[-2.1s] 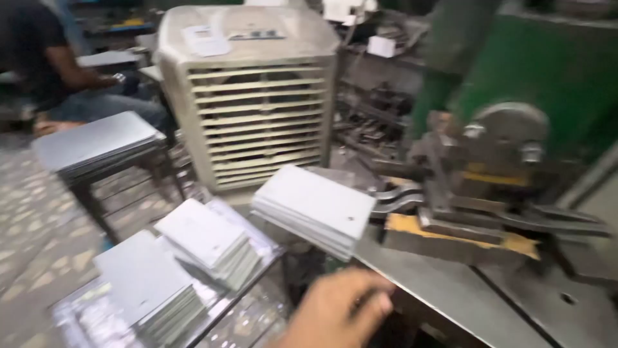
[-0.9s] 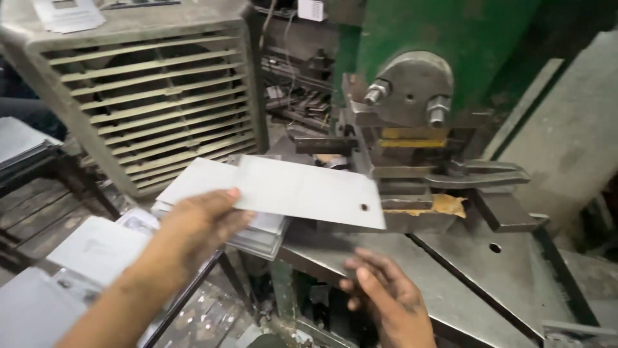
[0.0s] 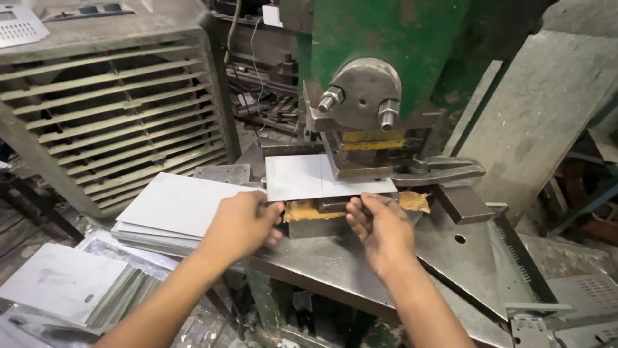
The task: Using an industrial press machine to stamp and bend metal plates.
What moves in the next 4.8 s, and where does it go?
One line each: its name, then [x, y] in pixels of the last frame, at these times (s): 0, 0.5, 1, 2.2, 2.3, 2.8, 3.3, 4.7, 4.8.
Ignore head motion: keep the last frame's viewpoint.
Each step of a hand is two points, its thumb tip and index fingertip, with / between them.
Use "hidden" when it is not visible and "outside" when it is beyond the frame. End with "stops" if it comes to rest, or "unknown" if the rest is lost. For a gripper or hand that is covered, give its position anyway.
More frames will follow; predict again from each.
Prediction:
light grey metal plate: [326, 177] [333, 170] [344, 169] [339, 167] [338, 166] [346, 188] [362, 258] [393, 289] [393, 289]
light grey metal plate: [185, 206] [185, 206] [185, 206] [185, 206] [185, 206] [185, 206] [185, 206] [332, 194] [330, 193]
left hand: [281, 205]/[274, 217] [283, 196]/[255, 186] [284, 199]/[265, 181] [286, 195]/[266, 174] [287, 197]/[270, 171] [278, 189]/[268, 172] [220, 187]/[211, 170] [275, 221]/[274, 216] [273, 218]/[272, 213]
right hand: [368, 195]/[366, 195] [364, 190]/[364, 195] [368, 190]/[368, 196] [367, 191]/[370, 197] [368, 189]/[371, 195] [379, 202]/[376, 203] [388, 275]/[384, 289] [371, 218]/[370, 217] [369, 213]/[369, 214]

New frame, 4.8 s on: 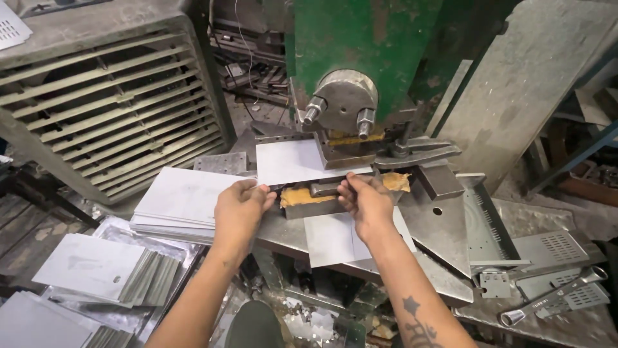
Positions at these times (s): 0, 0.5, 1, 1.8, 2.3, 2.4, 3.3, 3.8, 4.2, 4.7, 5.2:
light grey metal plate: [309, 160] [318, 161] [321, 161] [317, 161] [353, 220] [359, 229] [352, 234] stops
light grey metal plate: [191, 199] [191, 199] [191, 199] [191, 199] [191, 199] [191, 199] [257, 189] [314, 166] [314, 158] [318, 158] [320, 161]
left hand: [260, 187]/[259, 182] [264, 179]/[270, 182] [265, 179]/[270, 181] [267, 175]/[272, 179] [254, 221]/[259, 220] [229, 201]/[227, 195] [185, 195]/[189, 190] [266, 192]/[265, 185] [268, 188]/[263, 177] [274, 192]/[266, 175] [277, 193]/[268, 176]
right hand: [352, 177]/[352, 178] [359, 175]/[359, 181] [358, 175]/[359, 181] [359, 176]/[359, 183] [377, 237]/[374, 238] [382, 244]/[379, 245] [346, 242]/[342, 239] [341, 188]/[337, 187] [338, 174]/[337, 181] [343, 174]/[343, 181] [344, 175]/[344, 183]

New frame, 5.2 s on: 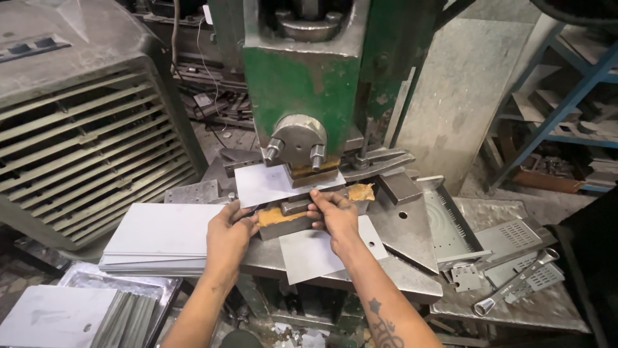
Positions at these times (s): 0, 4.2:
light grey metal plate: [166, 230] [330, 241]
right hand: [314, 192]/[315, 200] [366, 254]/[360, 268]

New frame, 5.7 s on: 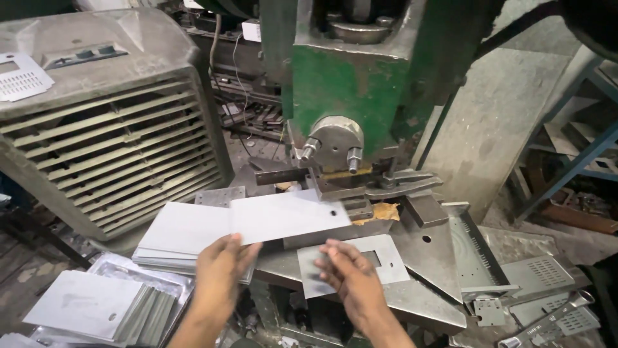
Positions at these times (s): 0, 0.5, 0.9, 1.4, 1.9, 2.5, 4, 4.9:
light grey metal plate: [290, 216] [309, 198] [319, 197] [313, 197] [310, 193] [312, 194] [319, 198] [356, 270]
left hand: [236, 236]/[243, 236] [270, 292]/[273, 268] [295, 255]/[294, 240] [237, 303]/[233, 276] [264, 225]/[249, 211] [275, 220]/[263, 210] [275, 206]/[274, 206] [181, 235]/[144, 228]
right hand: [334, 250]/[329, 244] [340, 221]/[337, 221] [342, 215]/[341, 218] [339, 214]/[336, 217] [344, 214]/[340, 216] [344, 211]/[340, 214] [348, 216]/[347, 220] [371, 270]/[367, 293]

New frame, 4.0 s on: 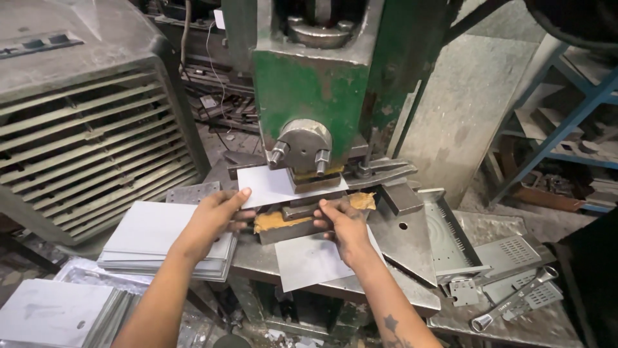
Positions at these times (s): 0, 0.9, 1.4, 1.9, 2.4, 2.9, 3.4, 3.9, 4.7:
light grey metal plate: [290, 185] [328, 255] [316, 255] stops
light grey metal plate: [156, 229] [156, 229] [111, 233] [283, 211] [276, 184] [283, 184] [284, 183] [285, 184] [314, 217]
left hand: [248, 195]/[248, 196] [152, 230]/[111, 225] [38, 241]/[48, 240] [237, 231]/[236, 225] [249, 215]/[236, 204] [252, 219]/[236, 201] [252, 219]/[237, 199] [253, 222]/[238, 200] [252, 250]/[252, 242]
right hand: [323, 202]/[322, 206] [348, 254]/[344, 276] [336, 258]/[328, 270] [320, 227]/[316, 224] [312, 195]/[311, 203] [317, 195]/[317, 203] [316, 194]/[316, 203] [318, 194]/[317, 203] [347, 233]/[344, 233]

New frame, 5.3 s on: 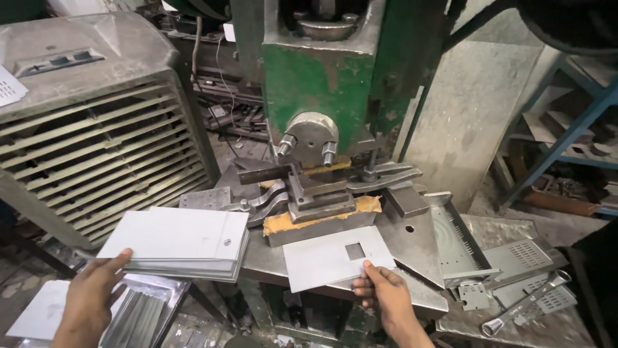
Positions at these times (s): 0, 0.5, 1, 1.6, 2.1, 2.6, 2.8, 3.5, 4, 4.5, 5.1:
light grey metal plate: [338, 258] [325, 261] stops
light grey metal plate: [164, 235] [212, 217] [302, 204] [297, 191] [292, 192] [294, 187] [295, 188] [296, 188] [296, 190] [297, 191] [318, 225]
left hand: [128, 255]/[121, 262] [152, 234]/[158, 236] [256, 221]/[263, 222] [263, 287]/[272, 281] unknown
right hand: [368, 264]/[365, 275] [353, 266]/[347, 272] [323, 220]/[320, 223] [317, 203]/[317, 210] [321, 214]/[316, 217] [327, 209]/[323, 211] [330, 204]/[327, 205] [330, 204]/[331, 210] [330, 203]/[331, 210] [330, 204]/[331, 211] [340, 240]/[336, 243]

